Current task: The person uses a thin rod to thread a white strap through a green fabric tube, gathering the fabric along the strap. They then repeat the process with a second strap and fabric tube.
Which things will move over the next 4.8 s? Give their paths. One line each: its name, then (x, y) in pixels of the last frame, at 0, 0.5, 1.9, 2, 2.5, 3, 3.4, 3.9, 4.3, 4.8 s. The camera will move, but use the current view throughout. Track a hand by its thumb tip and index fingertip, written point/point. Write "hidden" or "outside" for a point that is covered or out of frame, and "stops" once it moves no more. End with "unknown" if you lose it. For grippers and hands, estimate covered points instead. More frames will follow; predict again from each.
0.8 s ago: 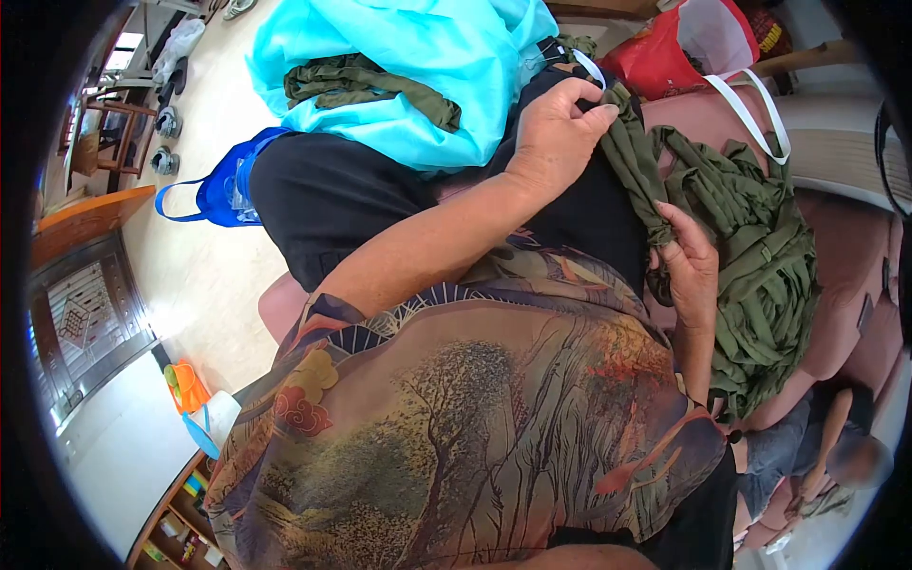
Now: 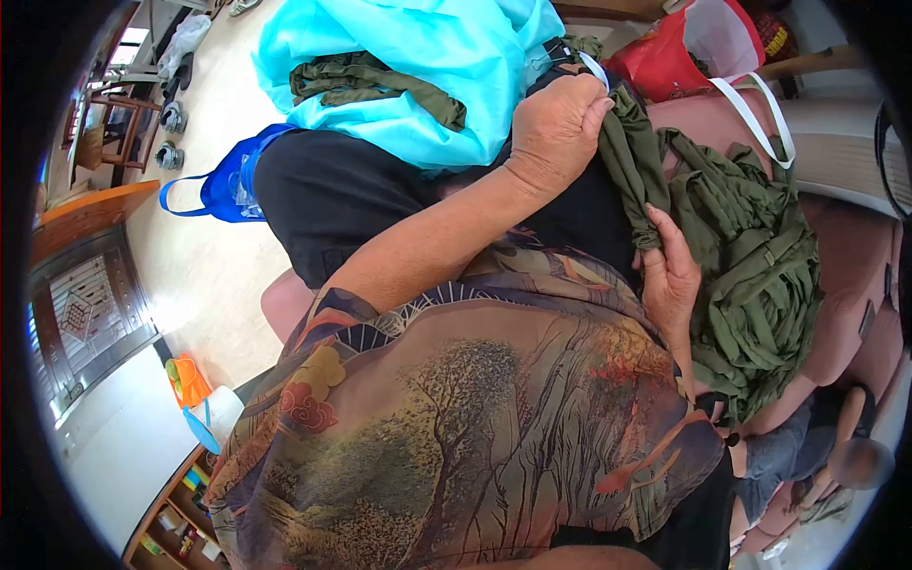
green fabric tube: (636, 164) (630, 163) (670, 147) (704, 142) (717, 291) (679, 186) (656, 195) (654, 204) (651, 221) (675, 235)
thin metal rod: hidden hidden (605, 4) outside (810, 201) (649, 93) (594, 87) (579, 83) (569, 145) (562, 159)
white strap: (594, 67) (601, 73) hidden hidden hidden hidden hidden (631, 170) (610, 240) (648, 248)
left hand: (606, 101)/(599, 97) (611, 91)/(610, 105) outside outside (783, 19)/(793, 51) outside/(618, 12) (532, 8)/(540, 16) outside/(515, 2) (530, 59)/(522, 61) (627, 225)/(631, 212)
right hand: (648, 242)/(649, 206) (643, 222)/(643, 185) (682, 233)/(683, 242) (714, 265)/(719, 272) (739, 356)/(747, 318) (676, 230)/(678, 240) (667, 256)/(673, 242) (660, 240)/(677, 246) (656, 250)/(659, 259) (667, 249)/(667, 246)

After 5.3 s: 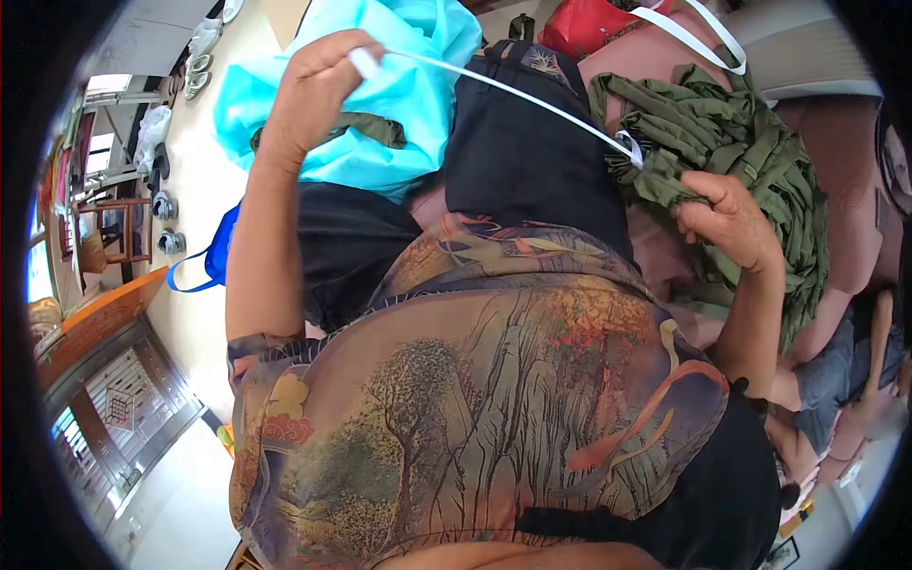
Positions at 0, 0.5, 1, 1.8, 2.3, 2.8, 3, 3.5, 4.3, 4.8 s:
green fabric tube: (658, 184) (608, 159) (632, 184) (642, 184) (641, 193) (673, 230) (667, 227) (653, 220) (661, 268) hidden
thin metal rod: (443, 138) (394, 132) (394, 132) (394, 132) (394, 132) (394, 132) (394, 132) (394, 132) (463, 161) (445, 152)
white strap: (506, 90) (556, 143) (571, 154) (588, 154) (601, 182) (592, 197) (601, 202) (623, 202) (578, 226) (600, 246)
left hand: (367, 74)/(386, 69) (525, 132)/(540, 101) (517, 141)/(526, 139) (561, 152)/(561, 142) (583, 177)/(581, 173) (532, 178)/(546, 154) (564, 211)/(576, 171) (597, 195)/(602, 195) (444, 134)/(434, 141) (421, 133)/(419, 142)
right hand: (680, 215)/(682, 216) (618, 184)/(608, 184) (649, 210)/(652, 213) (655, 198)/(646, 198) (650, 216)/(643, 216) (674, 251)/(674, 234) (667, 251)/(668, 232) (662, 249)/(671, 238) (673, 291)/(679, 276) (466, 185)/(472, 175)

